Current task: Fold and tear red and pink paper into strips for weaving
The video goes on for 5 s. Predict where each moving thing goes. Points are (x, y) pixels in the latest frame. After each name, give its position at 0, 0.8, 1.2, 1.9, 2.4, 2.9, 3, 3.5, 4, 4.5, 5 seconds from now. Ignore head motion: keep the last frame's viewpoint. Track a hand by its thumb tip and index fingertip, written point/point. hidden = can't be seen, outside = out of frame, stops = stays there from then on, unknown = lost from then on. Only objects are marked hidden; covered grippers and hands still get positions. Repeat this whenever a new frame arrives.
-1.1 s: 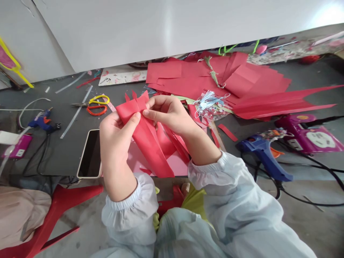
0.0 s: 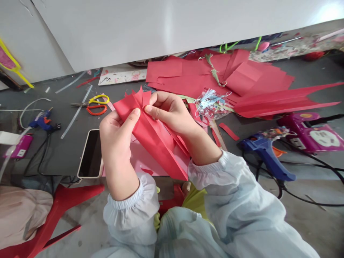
red paper sheet: (153, 136) (149, 131) (151, 130) (147, 127) (145, 125) (144, 124) (143, 122) (145, 121) stops
red paper strip: hidden hidden hidden hidden hidden (146, 96) (142, 98) (142, 91) (141, 89) (142, 84) (147, 84)
right hand: (144, 113)/(150, 112) (142, 114)/(148, 110) (145, 108)/(150, 109) (143, 115)/(148, 111) (143, 118)/(147, 113) (143, 115)/(147, 111) (143, 118)/(146, 113) (143, 113)/(148, 109) (142, 107)/(147, 109) (145, 104)/(150, 107) (145, 102)/(149, 106)

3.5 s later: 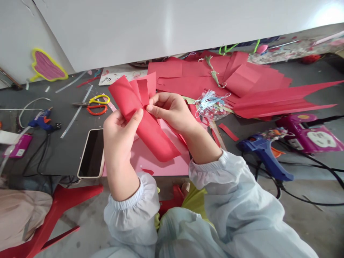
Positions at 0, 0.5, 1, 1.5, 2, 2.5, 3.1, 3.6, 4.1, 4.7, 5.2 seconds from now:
red paper sheet: (146, 120) (145, 120) (147, 120) (147, 119) (146, 119) (144, 118) (143, 117) (141, 115) (138, 113) (136, 101) (135, 100)
red paper strip: (144, 91) (143, 89) (144, 84) (149, 84) (145, 84) (143, 87) (147, 82) (137, 78) (139, 79) (140, 87) (145, 83)
left hand: (145, 108)/(140, 108) (143, 106)/(140, 109) (144, 104)/(142, 107) (144, 102)/(141, 108) (142, 103)/(140, 109) (139, 102)/(137, 109) (136, 102)/(133, 105) (133, 102)/(133, 105) (132, 101)/(129, 104) (145, 104)/(140, 106) (144, 105)/(140, 105)
right hand: (145, 113)/(149, 109) (144, 106)/(149, 109) (147, 104)/(151, 107) (147, 102)/(151, 106) (145, 109)/(150, 110) (145, 110)/(148, 111) (146, 107)/(148, 110) (146, 109)/(149, 112) (147, 114)/(149, 113) (145, 108)/(149, 107) (147, 104)/(149, 106)

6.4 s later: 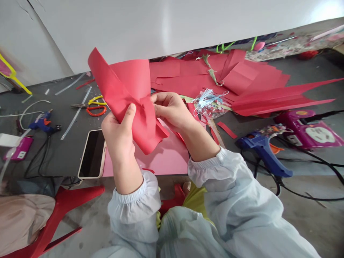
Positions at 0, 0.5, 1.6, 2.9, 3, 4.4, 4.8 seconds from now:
red paper sheet: (129, 97) (126, 95) (121, 96) (118, 84) (118, 84) (104, 82) (102, 77)
red paper strip: (150, 115) (154, 109) (152, 116) (156, 104) (156, 107) (150, 116) (146, 114)
left hand: (134, 102)/(132, 108) (132, 102)/(130, 106) (128, 102)/(126, 109) (140, 103)/(136, 108) (139, 103)/(134, 108) (130, 103)/(124, 107) (140, 108)/(130, 107)
right hand: (144, 110)/(146, 109) (144, 108)/(146, 107) (143, 115)/(145, 111) (147, 102)/(148, 104) (145, 105)/(147, 105) (145, 115)/(146, 111) (144, 113)/(146, 109)

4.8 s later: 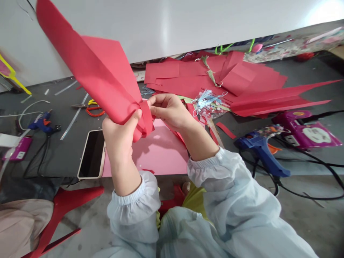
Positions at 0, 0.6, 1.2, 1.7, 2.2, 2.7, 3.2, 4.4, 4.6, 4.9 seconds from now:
red paper sheet: (102, 77) (102, 75) (101, 77) (98, 77) (95, 78) (92, 80) (90, 79) (88, 84) (96, 89) (116, 95)
red paper strip: (146, 115) (156, 109) (155, 109) (159, 108) (155, 112) (156, 116) (159, 113) (161, 107) (163, 107) (160, 112)
left hand: (139, 108)/(130, 107) (142, 111)/(130, 106) (141, 110)/(129, 107) (140, 111)/(127, 108) (138, 111)/(125, 108) (135, 110)/(124, 109) (134, 110)/(123, 108) (129, 109)/(117, 107) (130, 111)/(119, 109) (140, 115)/(129, 108)
right hand: (143, 113)/(146, 109) (146, 107)/(148, 106) (147, 106)/(148, 107) (145, 107)/(149, 109) (144, 113)/(149, 111) (145, 114)/(148, 113) (143, 112)/(149, 114) (145, 102)/(150, 106) (147, 99)/(151, 104) (145, 107)/(148, 108)

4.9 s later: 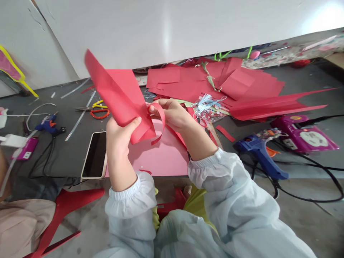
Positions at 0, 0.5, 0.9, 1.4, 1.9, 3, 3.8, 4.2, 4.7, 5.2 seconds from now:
red paper sheet: (121, 99) (136, 111) (137, 115) (132, 127) stops
red paper strip: (162, 115) (163, 116) (163, 112) (154, 131) (164, 134) (162, 136) (171, 124) (194, 115) (168, 120) (158, 113)
left hand: (143, 117)/(132, 111) (104, 105)/(117, 113) (105, 113)/(105, 112) (91, 124)/(97, 120) (108, 114)/(112, 114) (152, 125)/(155, 136) (172, 134)/(168, 139) (167, 133)/(164, 138) (162, 128)/(160, 119) (146, 121)/(152, 116)
right hand: (148, 110)/(151, 112) (149, 109)/(154, 109) (149, 108)/(155, 109) (150, 125)/(152, 125) (166, 126)/(169, 130) (164, 120)/(162, 119) (173, 114)/(176, 121) (216, 98)/(214, 106) (176, 119)/(171, 123) (153, 138)/(151, 119)

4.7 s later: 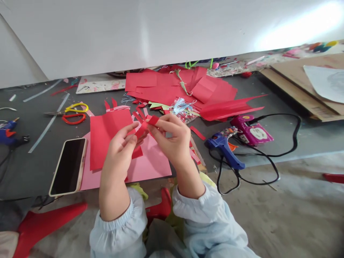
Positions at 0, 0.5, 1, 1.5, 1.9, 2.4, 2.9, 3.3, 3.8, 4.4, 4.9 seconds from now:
red paper strip: (145, 125) (135, 118) (135, 118) (159, 121) (158, 121) (159, 123) (159, 123) (150, 127) (147, 130) (136, 131) (138, 146)
red paper strip: (157, 137) (157, 137) (157, 137) (157, 137) (157, 137) (157, 137) (157, 137) (157, 137) (157, 137) (157, 137) (152, 130)
left hand: (140, 133)/(138, 125) (122, 128)/(130, 122) (127, 131)/(124, 120) (151, 140)/(141, 132) (142, 134)/(140, 135) (141, 134)/(139, 135) (140, 134)/(139, 135) (134, 135)/(133, 137) (132, 137)/(130, 140) (122, 141)/(123, 143) (123, 145)/(123, 142)
right hand: (153, 124)/(148, 128) (131, 144)/(129, 125) (139, 129)/(141, 120) (147, 124)/(151, 131) (147, 123)/(148, 136) (145, 126)/(148, 133) (144, 127)/(148, 133) (155, 120)/(159, 127) (162, 117)/(164, 126) (159, 120)/(156, 124) (162, 137)/(158, 134)

